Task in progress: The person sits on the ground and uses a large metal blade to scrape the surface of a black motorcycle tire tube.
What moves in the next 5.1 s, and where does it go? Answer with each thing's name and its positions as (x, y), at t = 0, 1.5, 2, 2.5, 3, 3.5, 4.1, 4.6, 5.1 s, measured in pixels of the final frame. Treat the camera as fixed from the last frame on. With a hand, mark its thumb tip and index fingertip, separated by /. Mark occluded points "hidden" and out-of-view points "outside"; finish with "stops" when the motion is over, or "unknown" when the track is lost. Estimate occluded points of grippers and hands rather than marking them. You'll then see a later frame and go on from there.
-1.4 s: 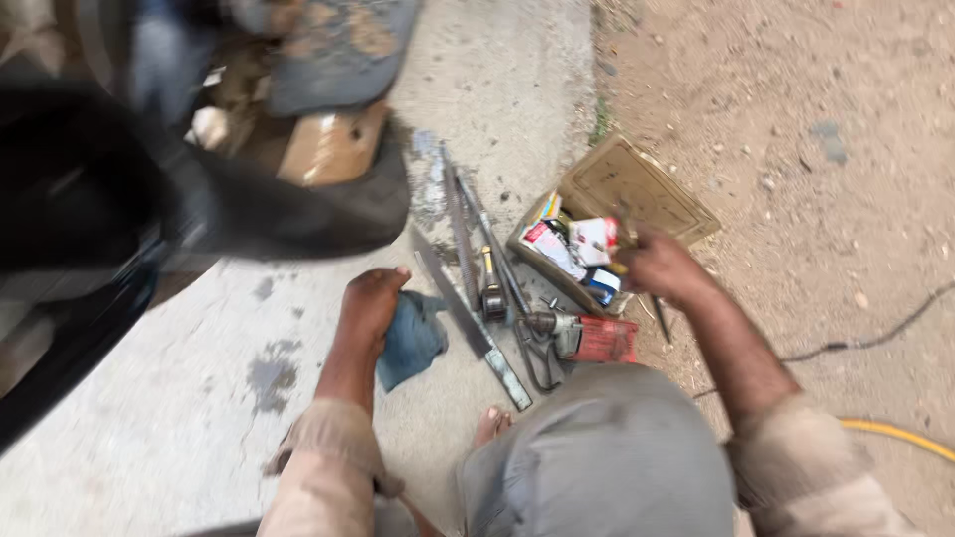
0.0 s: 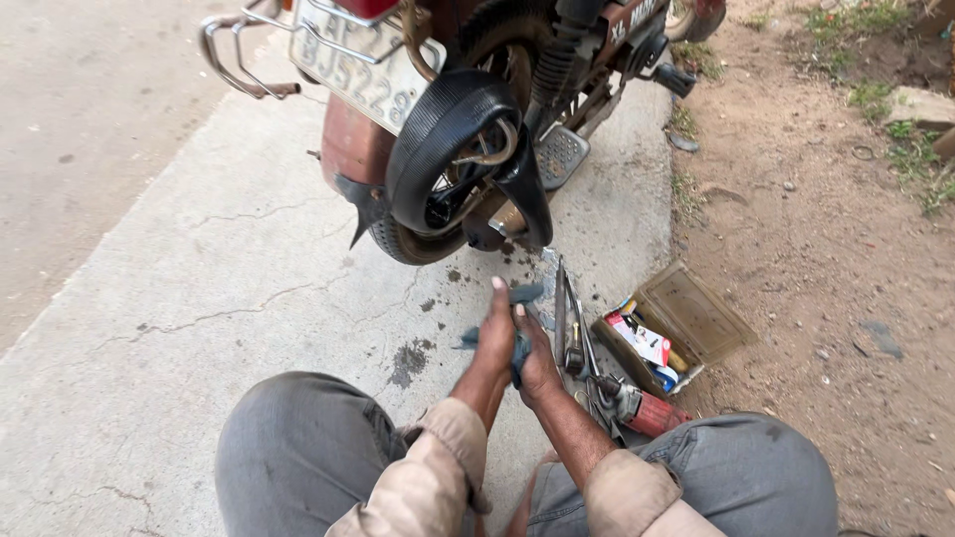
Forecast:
black rubber inner tube: (455, 119) (462, 279) (470, 396) (540, 311) (401, 356) (421, 357) (377, 349) (438, 368) (456, 348)
blue-green cloth rag: (515, 340) (597, 289) (617, 382) (552, 511) (507, 434) (516, 430) (522, 362) (543, 384) (549, 425)
left hand: (494, 287)/(528, 294) (446, 334)/(437, 307) (439, 413)/(464, 438) (501, 427)/(513, 376) (366, 352)/(352, 351) (439, 366)/(431, 394) (297, 333)/(339, 327) (460, 373)/(463, 399) (430, 318)/(440, 322)
right hand: (526, 308)/(516, 305) (557, 253)/(552, 237) (561, 376)/(561, 362) (497, 472)/(497, 460) (461, 418)/(473, 410) (450, 443)/(453, 432) (455, 364)/(443, 332) (483, 404)/(484, 404) (485, 431)/(471, 389)

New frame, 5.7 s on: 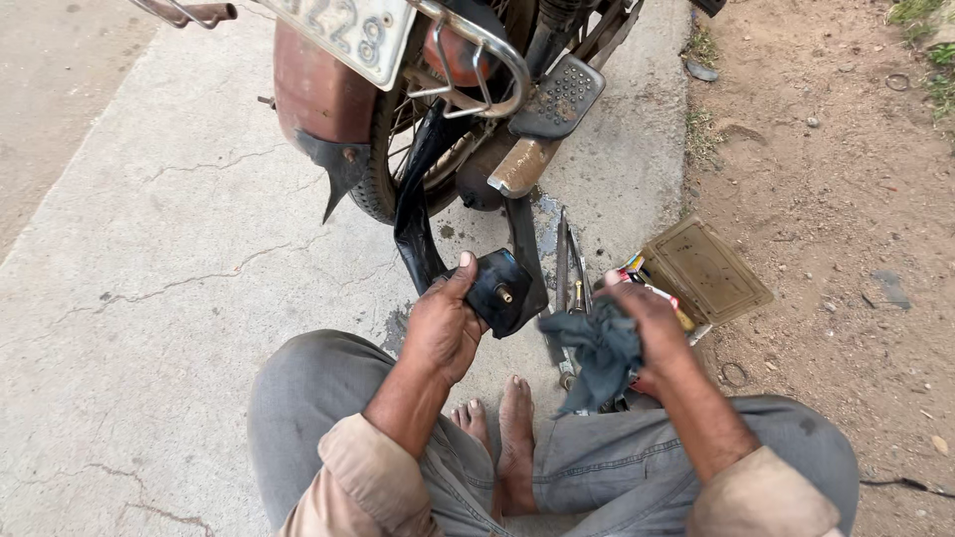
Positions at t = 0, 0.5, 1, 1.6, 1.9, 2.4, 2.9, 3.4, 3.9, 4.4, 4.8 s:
black rubber inner tube: (489, 286) (441, 288) (446, 279) (467, 273) (467, 275) (476, 272) (472, 274) (441, 281) (445, 287) (456, 276) (465, 274)
blue-green cloth rag: (597, 351) (499, 271) (512, 277) (517, 341) (532, 247) (536, 319) (529, 287) (500, 266) (505, 310) (501, 335) (511, 370)
left hand: (461, 255)/(491, 264) (465, 259)/(488, 275) (469, 264)/(491, 280) (433, 252)/(449, 261) (444, 260)/(469, 264) (449, 252)/(478, 262) (449, 257)/(479, 261) (455, 264)/(473, 288) (476, 270)/(493, 299) stops
right hand: (611, 278)/(596, 292) (492, 262)/(497, 237) (498, 275)/(518, 242) (507, 309)/(509, 300) (500, 315)/(505, 248) (481, 351)/(482, 302) (523, 333)/(489, 299) (503, 284)/(512, 267) (513, 324)/(509, 301) (500, 294)/(509, 287) (529, 296)/(514, 305)

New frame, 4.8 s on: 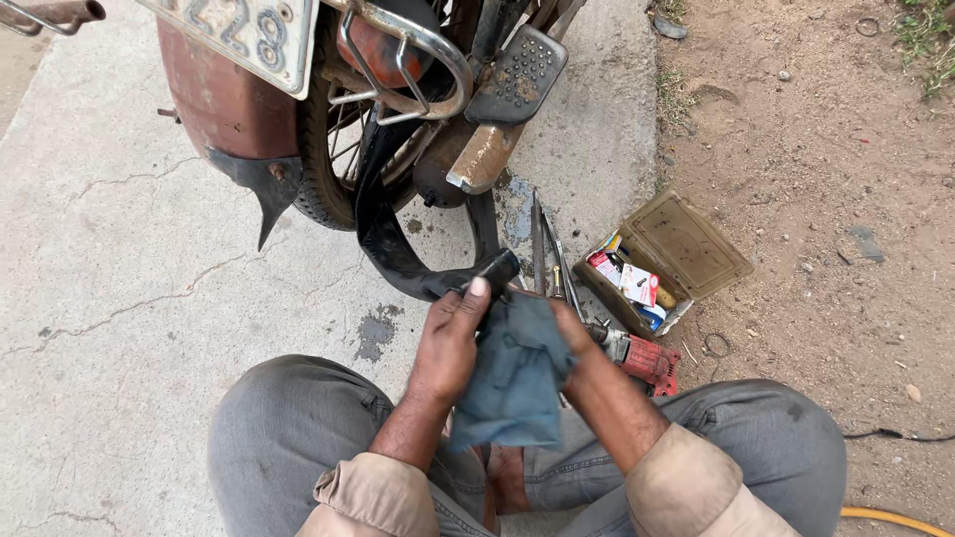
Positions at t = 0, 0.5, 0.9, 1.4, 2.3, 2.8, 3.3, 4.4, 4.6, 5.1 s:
black rubber inner tube: (455, 280) (467, 290) (434, 289) (480, 288) (467, 277) (461, 277) (464, 290) (488, 281) stops
blue-green cloth rag: (512, 373) (524, 259) (489, 265) (566, 283) (549, 338) (521, 297) (520, 268) (485, 369) stops
left hand: (474, 281)/(491, 308) (441, 272)/(463, 284) (450, 280)/(456, 307) (434, 265)/(466, 265) (439, 263)/(453, 254) (442, 272)/(447, 266) (439, 275)/(450, 278) (500, 289)/(501, 276) (496, 286)/(503, 276) (488, 282)/(495, 280)
right hand: (526, 293)/(511, 304) (514, 291)/(518, 267) (495, 318)/(494, 293) (559, 275)/(559, 253) (567, 295)/(564, 292) (540, 308)/(533, 292) (537, 302)/(523, 283) (530, 291)/(524, 279) (530, 292)/(524, 281) (526, 297)/(519, 288)

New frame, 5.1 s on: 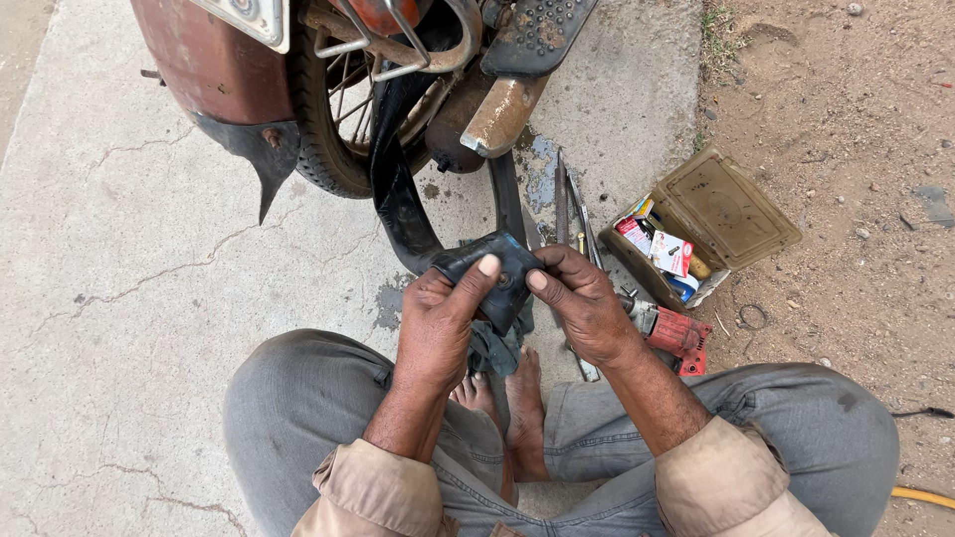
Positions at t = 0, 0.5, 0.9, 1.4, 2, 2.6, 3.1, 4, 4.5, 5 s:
black rubber inner tube: (489, 264) (488, 265) (491, 263) (505, 270) (505, 274) (480, 249) (456, 238) (458, 256) (414, 257) (404, 260)
large metal blade: (576, 349) (576, 349) (576, 349) (576, 349) (576, 349) (576, 349) (570, 211) (681, 199) hidden outside
left hand: (489, 266)/(497, 262) (505, 278)/(506, 262) (506, 287)/(510, 266) (532, 307)/(524, 268) (527, 309)/(520, 271) (504, 257)/(494, 235) (472, 244)/(464, 231) (476, 259)/(471, 240) (437, 256)/(417, 235) (432, 256)/(412, 245)
right hand: (534, 279)/(527, 268) (531, 279)/(523, 267) (534, 289)/(524, 265) (540, 270)/(534, 276) (538, 260)/(531, 274) (567, 298)/(570, 294) (557, 316)/(575, 305) (659, 241)/(649, 233) (648, 333)/(641, 300) (787, 399)/(773, 347)

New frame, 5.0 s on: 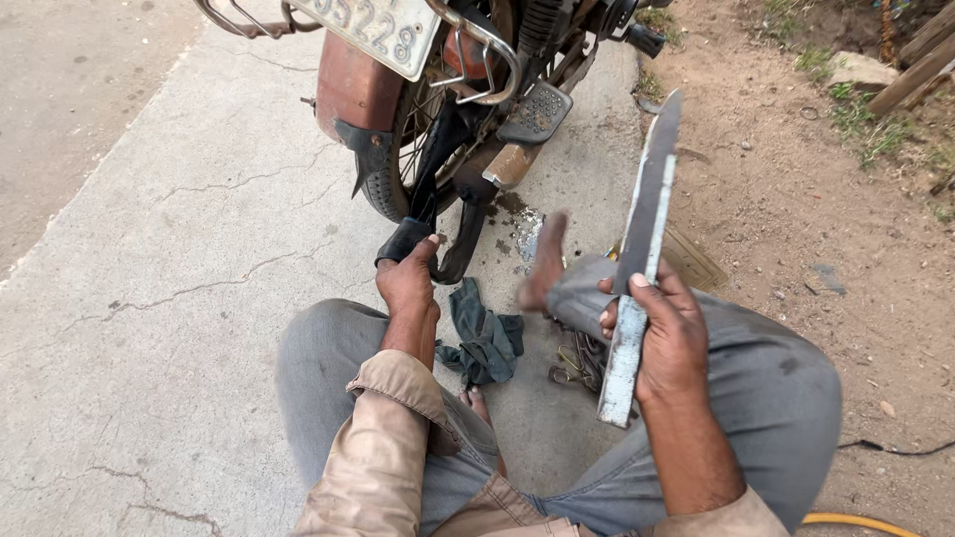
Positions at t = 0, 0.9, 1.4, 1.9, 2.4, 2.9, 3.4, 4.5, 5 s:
black rubber inner tube: (413, 243) (465, 264) (494, 234) (500, 238) (502, 240) stops
large metal blade: (642, 257) (566, 88) (567, 105) (570, 129) (572, 139) (569, 141) (558, 184) (578, 148) (572, 155)
left hand: (434, 240)/(419, 236) (481, 255)/(483, 258) (501, 230)/(509, 246) (512, 233)/(514, 246) stops
right hand: (637, 283)/(632, 261) (552, 299)/(545, 285) (530, 274)/(564, 244) (530, 276)/(561, 243) (528, 278)/(558, 245) (525, 284)/(558, 249) (518, 311)/(550, 273) (530, 293)/(561, 259) (528, 294)/(561, 257)

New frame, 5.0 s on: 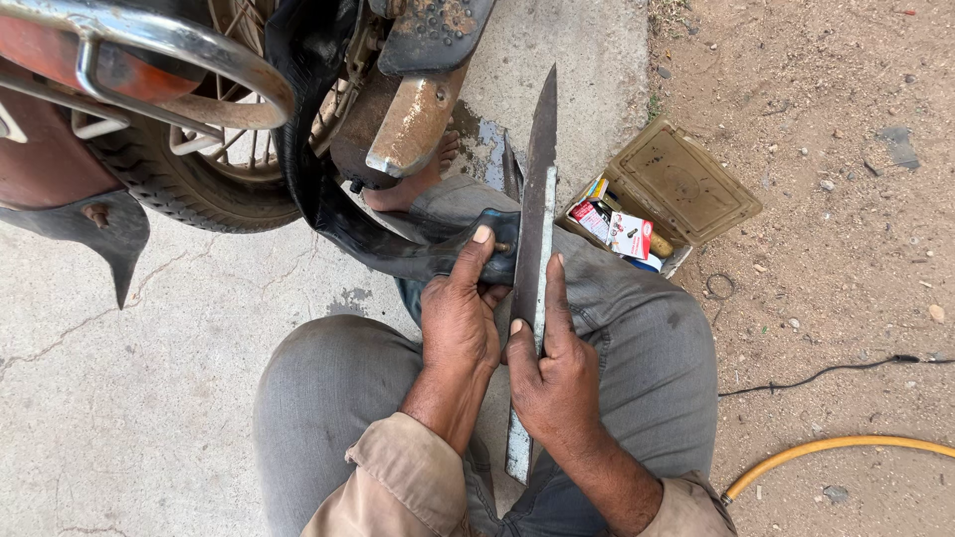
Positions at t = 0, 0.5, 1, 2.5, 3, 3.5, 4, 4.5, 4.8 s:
large metal blade: (533, 272) (527, 311) (551, 281) (537, 298) (521, 276) (514, 301) (538, 274) (523, 282) (513, 305)
right hand: (519, 332)/(563, 258) (511, 374)/(558, 299) (529, 336)/(578, 265) (524, 361)/(565, 287) (506, 335)/(549, 259) (496, 363)/(541, 288) (517, 337)/(563, 265) (507, 340)/(550, 266) (499, 368)/(540, 296)

